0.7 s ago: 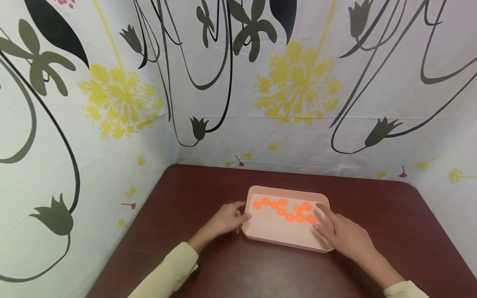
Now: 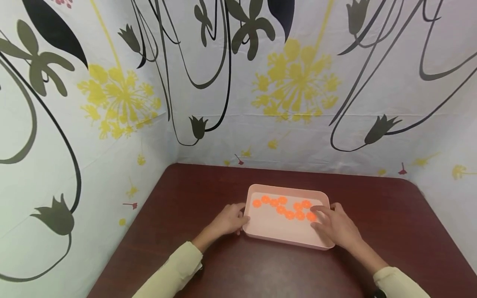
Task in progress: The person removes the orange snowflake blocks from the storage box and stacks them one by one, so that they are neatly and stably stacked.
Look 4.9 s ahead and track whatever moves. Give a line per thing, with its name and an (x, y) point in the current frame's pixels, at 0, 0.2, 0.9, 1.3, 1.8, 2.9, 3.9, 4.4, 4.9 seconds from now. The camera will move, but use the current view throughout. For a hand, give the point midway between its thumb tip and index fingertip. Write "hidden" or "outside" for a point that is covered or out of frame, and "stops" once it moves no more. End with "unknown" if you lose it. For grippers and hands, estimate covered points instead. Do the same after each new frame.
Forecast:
orange snowflake block: (312, 216) (312, 216) (311, 216) (312, 218) (317, 215) (353, 202) (356, 205) stops
right hand: (315, 217) (315, 218) (316, 219) (316, 219) (320, 216) (359, 204) (352, 201) (322, 199) (312, 202)

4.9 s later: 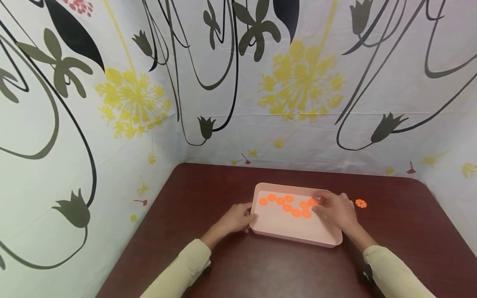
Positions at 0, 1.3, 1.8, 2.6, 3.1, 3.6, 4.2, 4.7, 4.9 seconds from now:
orange snowflake block: (313, 202) (316, 203) (328, 197) (362, 201) stops
right hand: (318, 201) (319, 204) (332, 198) (368, 204) (366, 204) (367, 204) (348, 196) (320, 207) (315, 213)

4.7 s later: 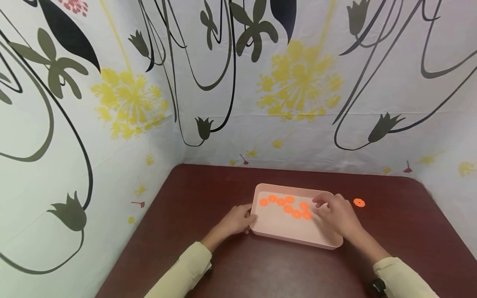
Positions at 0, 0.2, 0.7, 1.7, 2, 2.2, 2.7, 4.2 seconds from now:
orange snowflake block: (307, 215) (307, 215) (307, 214) (307, 215) (307, 214) (306, 215) (306, 215) (337, 199)
right hand: (319, 207) (313, 213) (310, 217) (311, 217) (311, 218) (311, 218) (312, 221) (341, 203)

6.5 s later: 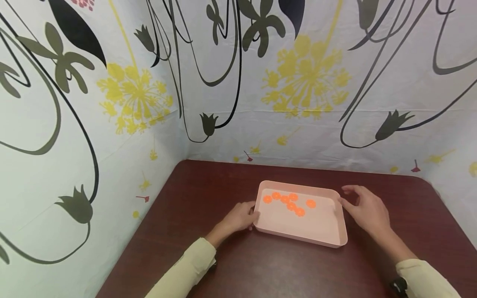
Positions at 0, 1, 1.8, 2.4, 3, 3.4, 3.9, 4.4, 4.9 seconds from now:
orange snowflake block: (311, 204) (311, 204) (310, 203) (313, 202) (313, 203) (314, 201) (341, 191) (369, 193) (367, 198)
right hand: (345, 194) (315, 203) (314, 204) (315, 207) (314, 206) (316, 202) (342, 191) (371, 192) (370, 197)

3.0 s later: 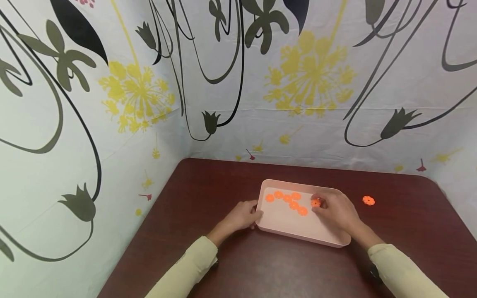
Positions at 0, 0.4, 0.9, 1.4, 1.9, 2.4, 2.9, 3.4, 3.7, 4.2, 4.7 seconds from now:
orange snowflake block: (316, 202) (317, 200) (345, 191) (373, 192) (371, 197) stops
right hand: (317, 205) (319, 201) (346, 191) (375, 192) (375, 197) (373, 198) (374, 200) (365, 194) (347, 190) (316, 201) (308, 210)

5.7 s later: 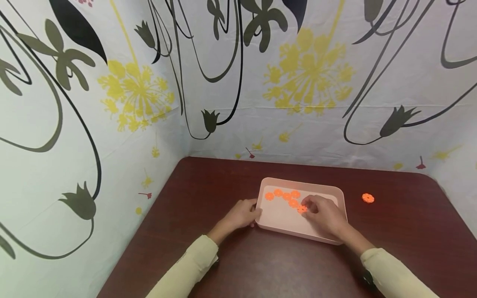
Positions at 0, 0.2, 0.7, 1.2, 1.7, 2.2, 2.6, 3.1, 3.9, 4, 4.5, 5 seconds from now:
orange snowflake block: (302, 209) (303, 209) (305, 208) (307, 202) (319, 200) (351, 194) (368, 193) (371, 195) (368, 197) (368, 197) (367, 196) hidden
right hand: (307, 210) (307, 211) (307, 211) (309, 203) (322, 201) (354, 194) (369, 193) (374, 195) (374, 195) (374, 196) (374, 195) (341, 189)

